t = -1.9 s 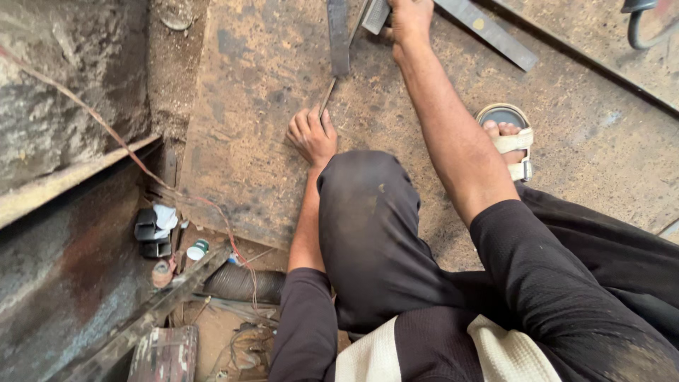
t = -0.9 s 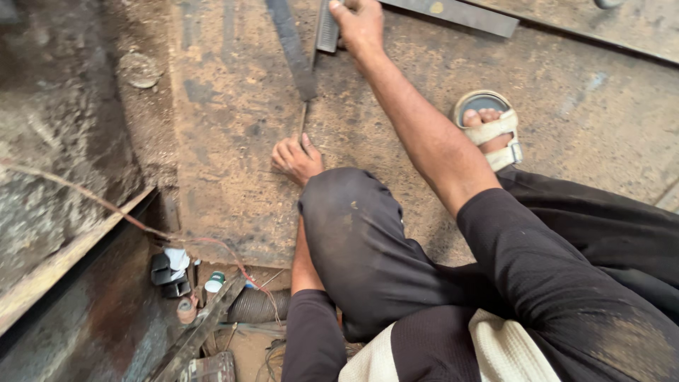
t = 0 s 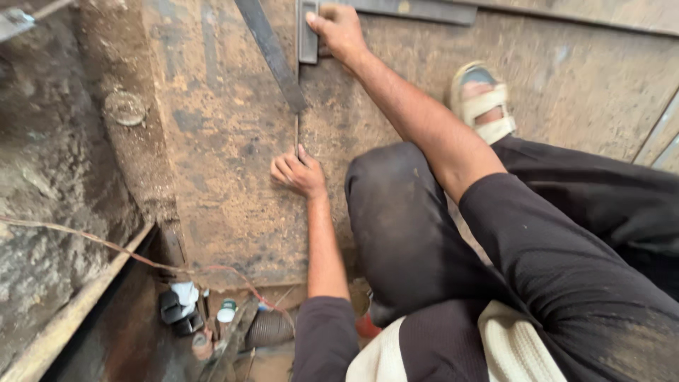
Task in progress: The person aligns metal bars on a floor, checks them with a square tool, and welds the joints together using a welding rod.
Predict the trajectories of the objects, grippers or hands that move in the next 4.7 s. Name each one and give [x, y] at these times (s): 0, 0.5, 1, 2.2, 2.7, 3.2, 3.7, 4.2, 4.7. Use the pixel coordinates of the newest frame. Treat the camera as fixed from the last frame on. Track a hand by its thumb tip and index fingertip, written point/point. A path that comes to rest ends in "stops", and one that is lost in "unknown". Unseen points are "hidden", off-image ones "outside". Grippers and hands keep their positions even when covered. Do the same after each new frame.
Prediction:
steel try square: [382, 6] [399, 14] [398, 10] [395, 19] [398, 16] stops
short thin metal bar: [297, 74] [306, 78] [305, 77] [307, 81] [300, 82] stops
right hand: [310, 14]/[310, 21] [323, 23]/[321, 25] [318, 25]/[319, 29] [325, 26]/[324, 23] [316, 33]/[316, 32] stops

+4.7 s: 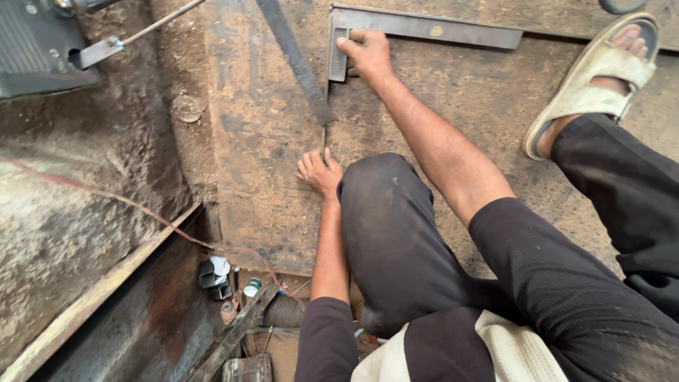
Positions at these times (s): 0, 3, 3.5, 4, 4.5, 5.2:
steel try square: [414, 27] outside stops
welding electrode holder with rod: hidden hidden outside outside [589, 7] [559, 33]
short thin metal bar: [327, 87] [339, 85] [343, 83] [353, 80] [359, 73] [361, 73]
left hand: [327, 147]/[320, 150] [334, 155]/[327, 157] [340, 153]/[332, 154] [351, 150]/[343, 154] [358, 151]/[349, 153] [358, 150]/[349, 152]

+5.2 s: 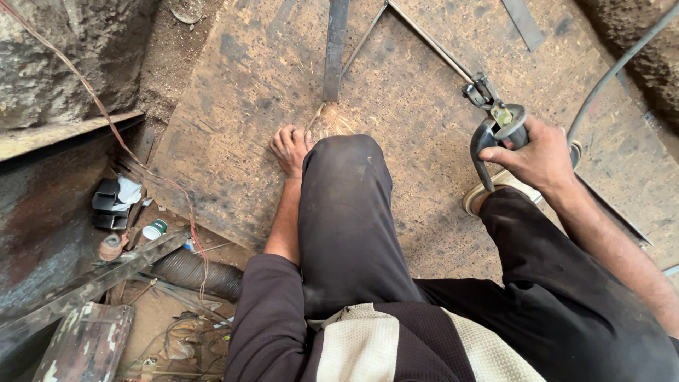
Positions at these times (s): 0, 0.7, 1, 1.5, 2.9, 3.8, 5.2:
right hand: [481, 157]/[515, 146] [477, 161]/[507, 137] [478, 160]/[502, 117] [484, 159]/[516, 142] [484, 159]/[525, 144] [480, 156]/[515, 140] [481, 160]/[519, 139]

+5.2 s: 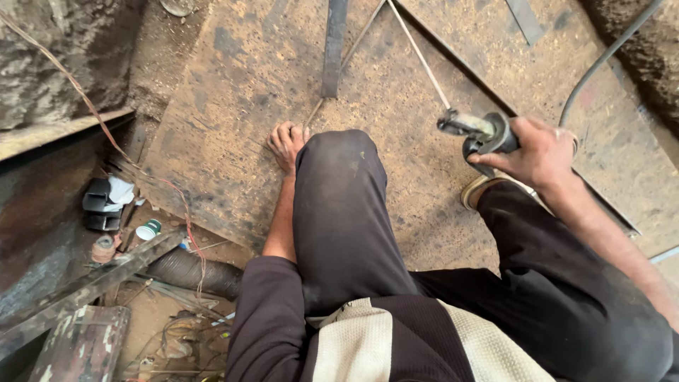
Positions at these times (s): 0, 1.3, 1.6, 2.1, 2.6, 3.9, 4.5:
welding electrode holder with rod: [488, 134] [487, 134] [490, 134] [494, 134] [497, 134] [501, 133] [505, 131]

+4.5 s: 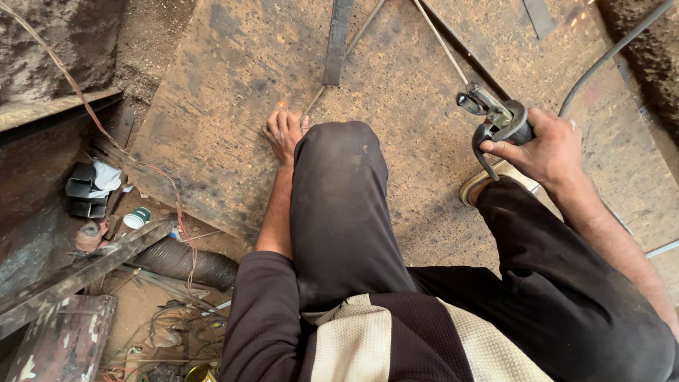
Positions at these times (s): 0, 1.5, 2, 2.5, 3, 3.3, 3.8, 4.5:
right hand: [485, 150]/[521, 132] [485, 142]/[518, 123] [482, 140]/[514, 121] [481, 141]/[507, 114] [483, 142]/[507, 111] [487, 141]/[515, 114] [480, 142]/[506, 107] [482, 140]/[501, 106]

